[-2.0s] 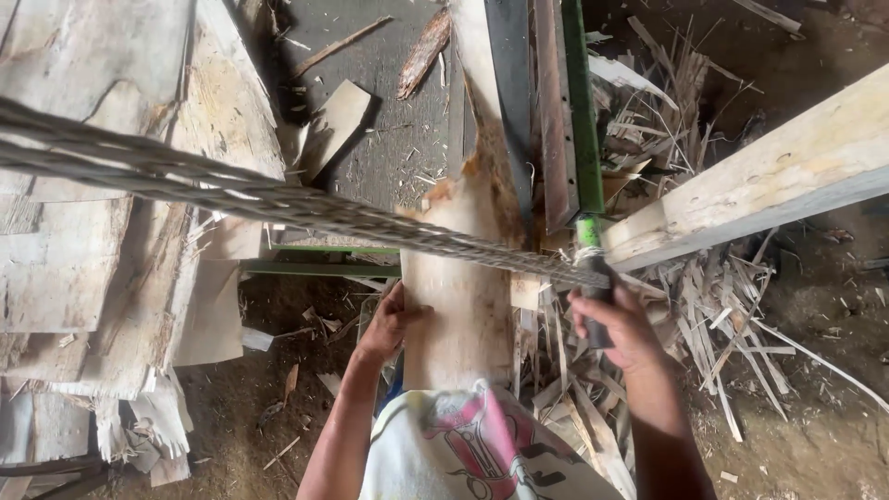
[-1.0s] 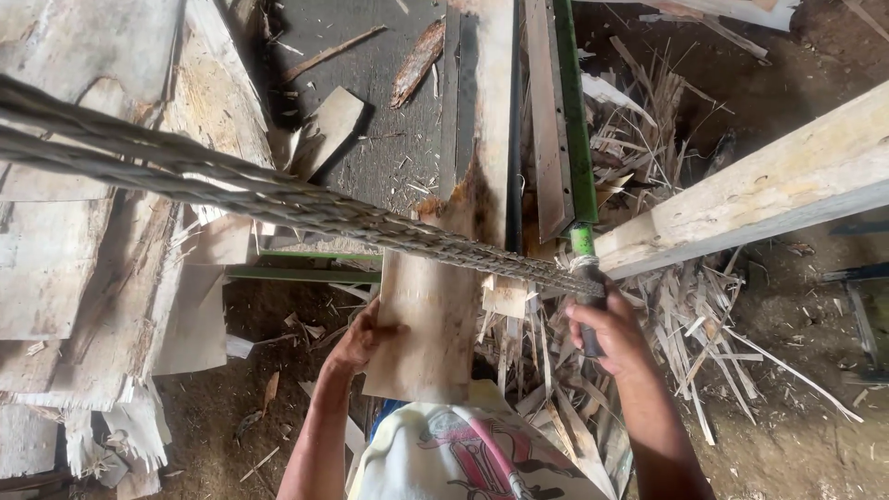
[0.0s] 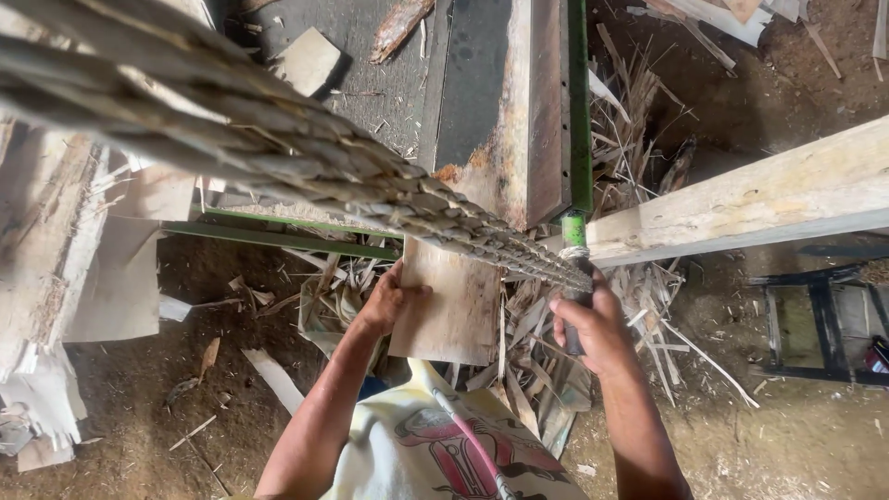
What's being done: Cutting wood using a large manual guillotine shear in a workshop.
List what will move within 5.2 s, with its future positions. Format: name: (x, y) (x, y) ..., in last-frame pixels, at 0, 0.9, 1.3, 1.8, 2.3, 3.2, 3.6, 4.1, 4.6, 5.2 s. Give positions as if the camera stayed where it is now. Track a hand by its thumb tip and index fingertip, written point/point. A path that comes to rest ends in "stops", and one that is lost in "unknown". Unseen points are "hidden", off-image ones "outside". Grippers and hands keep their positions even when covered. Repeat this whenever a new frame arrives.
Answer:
green guillotine blade lever with handle: (561, 139) (563, 134) (535, 146) (538, 156) (535, 169) (546, 173) (565, 173) (550, 94) stops
wide veneer sheet with orange-brown edge: (456, 264) (473, 200) (458, 223) (459, 207) (456, 218) (296, 161) (302, 156) (274, 164) stops
left hand: (422, 291)/(427, 258) (419, 257)/(429, 237) (421, 261)/(425, 238) (429, 246)/(421, 222) (427, 242)/(423, 218) (310, 221)/(282, 202) (246, 237)/(249, 202) (418, 223)/(401, 194) (423, 214)/(415, 188) (423, 210)/(414, 182)
right hand: (554, 306)/(576, 256) (562, 308)/(571, 268) (522, 305)/(536, 282) (531, 304)/(544, 284) (513, 309)/(532, 279) (535, 313)/(552, 287) (554, 296)/(562, 275) (542, 299)/(527, 279) (485, 233)/(489, 226) (496, 201)/(503, 197)

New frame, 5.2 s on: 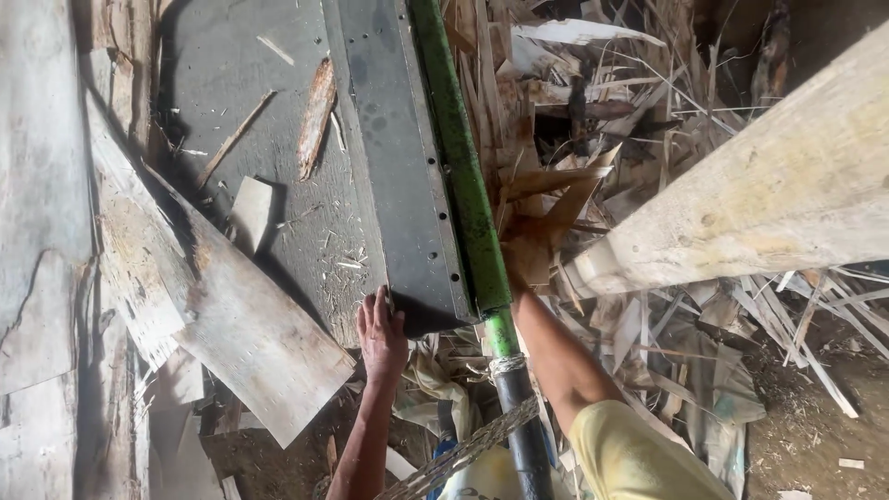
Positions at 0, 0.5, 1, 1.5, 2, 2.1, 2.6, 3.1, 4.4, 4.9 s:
wide veneer sheet with orange-brown edge: (250, 326) (250, 326) (250, 326) (250, 326) (250, 326) (250, 326) (287, 333) (238, 338) (215, 276) (215, 276)
long narrow veneer strip: hidden (518, 171) (439, 123) (335, 147) (290, 239) (301, 262) (223, 296) (146, 292) (128, 329) (128, 329)
short veneer piece with ragged bark edge: hidden outside outside outside outside outside outside outside outside (108, 122)
left hand: (399, 312)/(380, 288) (405, 317)/(385, 290) (392, 311)/(373, 286) (392, 205)/(376, 176) (314, 327)/(300, 299) (315, 336)/(300, 308) (229, 397)/(220, 367) (178, 357)/(140, 344) (274, 248)/(253, 238) (272, 247)/(245, 236)
right hand: (493, 250)/(503, 238) (544, 276)/(551, 269) (516, 306)/(526, 283) (414, 277)/(422, 243) (582, 338)/(581, 312) (624, 354)/(621, 342) (362, 341)/(388, 323) (354, 362)/(377, 338) (339, 21)/(356, 7) (221, 173)/(222, 158)

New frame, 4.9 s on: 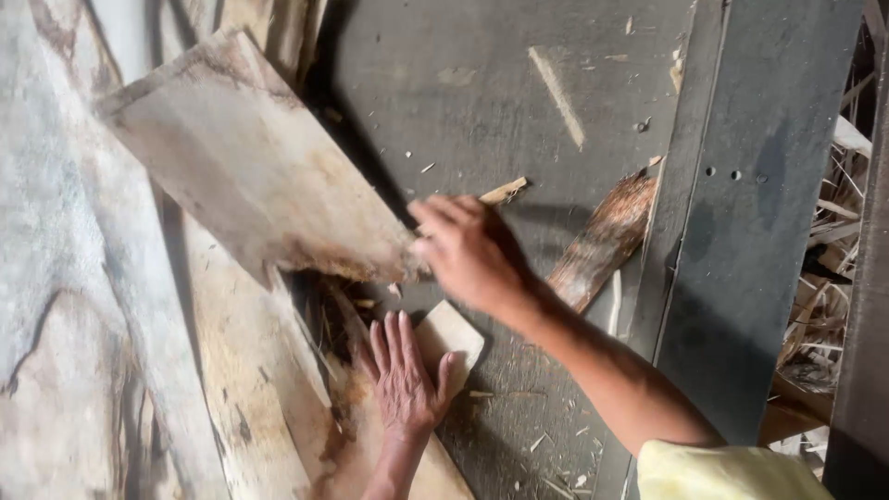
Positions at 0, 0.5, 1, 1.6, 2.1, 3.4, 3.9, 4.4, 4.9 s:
green guillotine blade lever with handle: (867, 319) (867, 319) (867, 319) (867, 319) (867, 319) outside (871, 481) (844, 478) (833, 470)
wide veneer sheet with orange-brown edge: (368, 465) (368, 465) (426, 456) outside outside (598, 297) (581, 311) (665, 361) (691, 366)
short veneer piece with ragged bark edge: (257, 167) (299, 304) stops
left hand: (451, 354)/(397, 315) (423, 361)/(400, 332) outside outside outside (503, 290)/(495, 291) (492, 380)/(489, 374) (624, 441)/(617, 430) (640, 438)/(630, 427)
right hand: (416, 245)/(417, 211) (473, 376)/(481, 346) outside/(543, 482) outside outside outside outside outside outside

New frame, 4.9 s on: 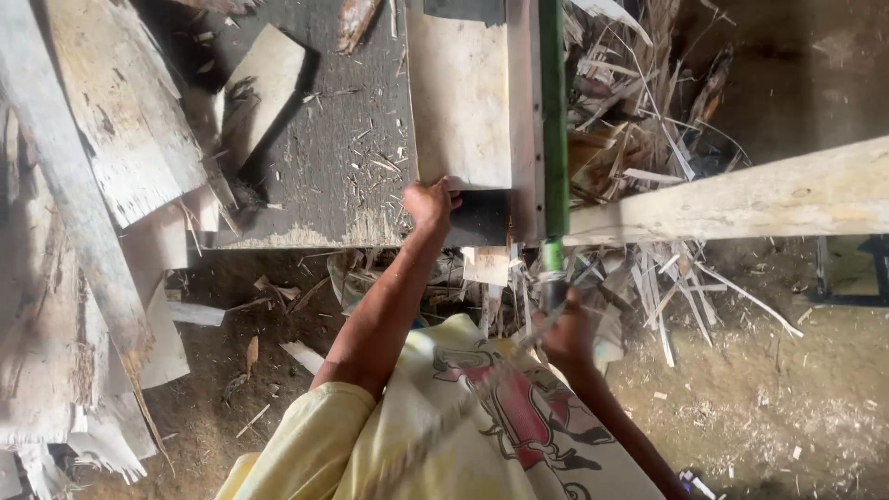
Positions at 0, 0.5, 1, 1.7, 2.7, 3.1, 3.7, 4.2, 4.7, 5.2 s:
green guillotine blade lever with handle: (539, 132) (524, 126) (507, 98) (545, 89) (544, 149) (546, 150) (534, 87) (518, 5) (545, 13) (522, 87)
wide veneer sheet with orange-brown edge: (461, 101) (399, 110) (328, 209) hidden hidden hidden hidden hidden hidden hidden
long narrow veneer strip: (72, 174) (72, 174) (72, 174) (72, 174) (72, 174) (72, 174) (72, 174) outside outside (265, 72)
left hand: (443, 175)/(440, 176) (377, 196)/(371, 188) (336, 287)/(341, 286) outside (411, 206)/(405, 214) (377, 314)/(379, 316) (245, 267)/(254, 258) (127, 291)/(65, 289) (3, 310)/(21, 302) (334, 254)/(335, 257)
right hand: (536, 308)/(549, 291) (517, 303)/(527, 282) (518, 295)/(534, 291) (547, 303)/(560, 308) (548, 322)/(561, 302) (550, 325)/(562, 303) (534, 328)/(549, 311) (548, 304)/(571, 297) (555, 309)/(575, 302) (539, 334)/(561, 308)

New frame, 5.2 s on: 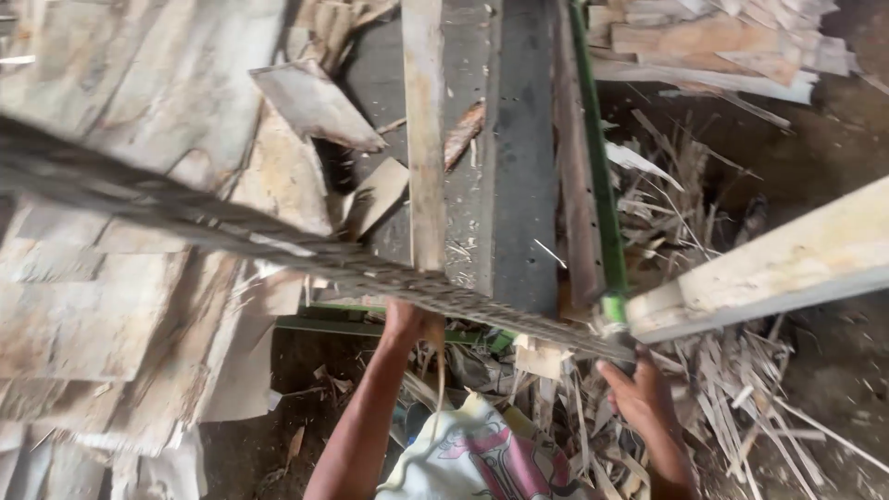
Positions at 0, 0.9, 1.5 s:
long narrow veneer strip: (425, 146) (534, 172) (540, 185)
left hand: (435, 279)/(436, 282) (509, 288)/(511, 264) (518, 281)/(520, 258)

